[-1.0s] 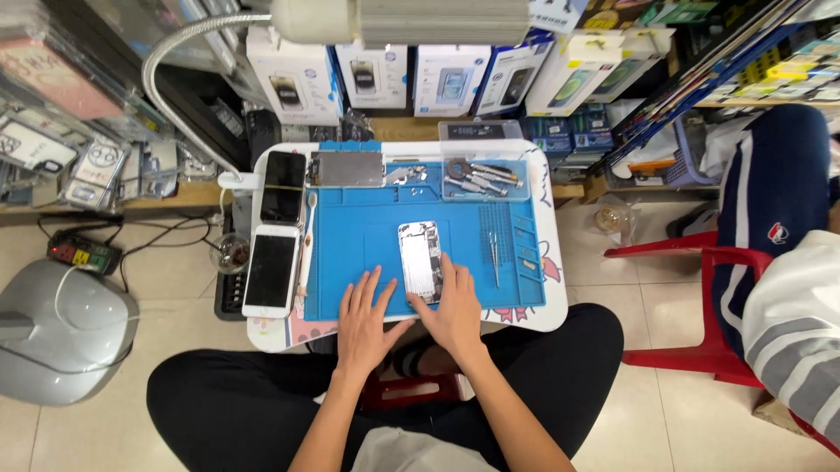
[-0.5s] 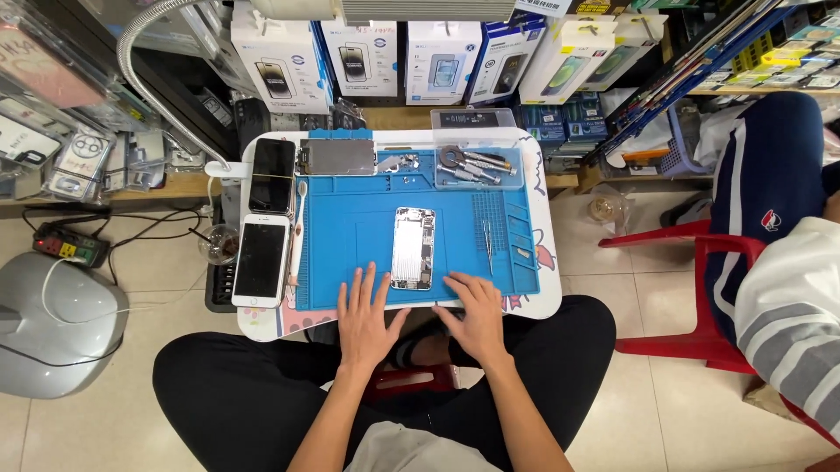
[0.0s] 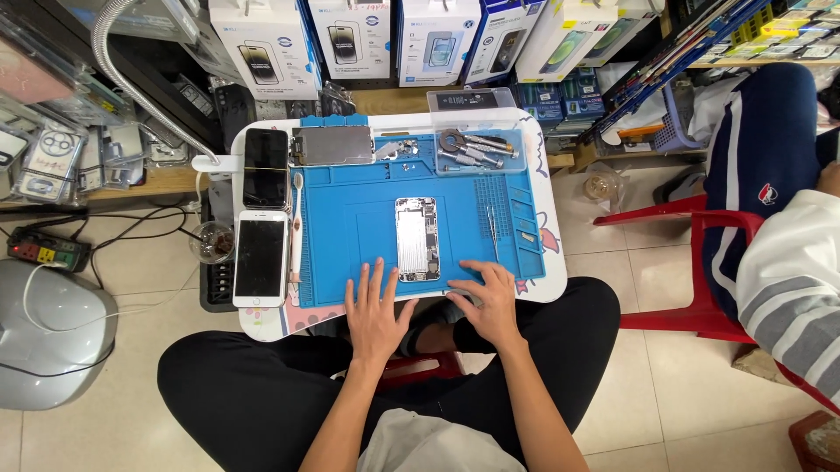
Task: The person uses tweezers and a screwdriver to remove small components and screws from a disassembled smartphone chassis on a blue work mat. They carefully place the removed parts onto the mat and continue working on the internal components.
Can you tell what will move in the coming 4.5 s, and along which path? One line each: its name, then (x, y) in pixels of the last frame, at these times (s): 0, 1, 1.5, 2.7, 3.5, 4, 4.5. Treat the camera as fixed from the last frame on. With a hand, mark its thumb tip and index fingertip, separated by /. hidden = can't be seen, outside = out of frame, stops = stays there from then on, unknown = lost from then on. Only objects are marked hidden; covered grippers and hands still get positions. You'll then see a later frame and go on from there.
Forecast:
left hand: (417, 299)/(397, 269) (415, 296)/(400, 269) (424, 280)/(419, 267) (402, 284)/(396, 278) (407, 283)/(400, 283) (410, 279)/(405, 274) (423, 293)/(407, 272)
right hand: (449, 291)/(449, 285) (525, 321)/(532, 315) (597, 282)/(591, 279) (578, 298)/(602, 281) (574, 260)/(580, 261) (587, 267)/(591, 268) (577, 271)/(583, 265)

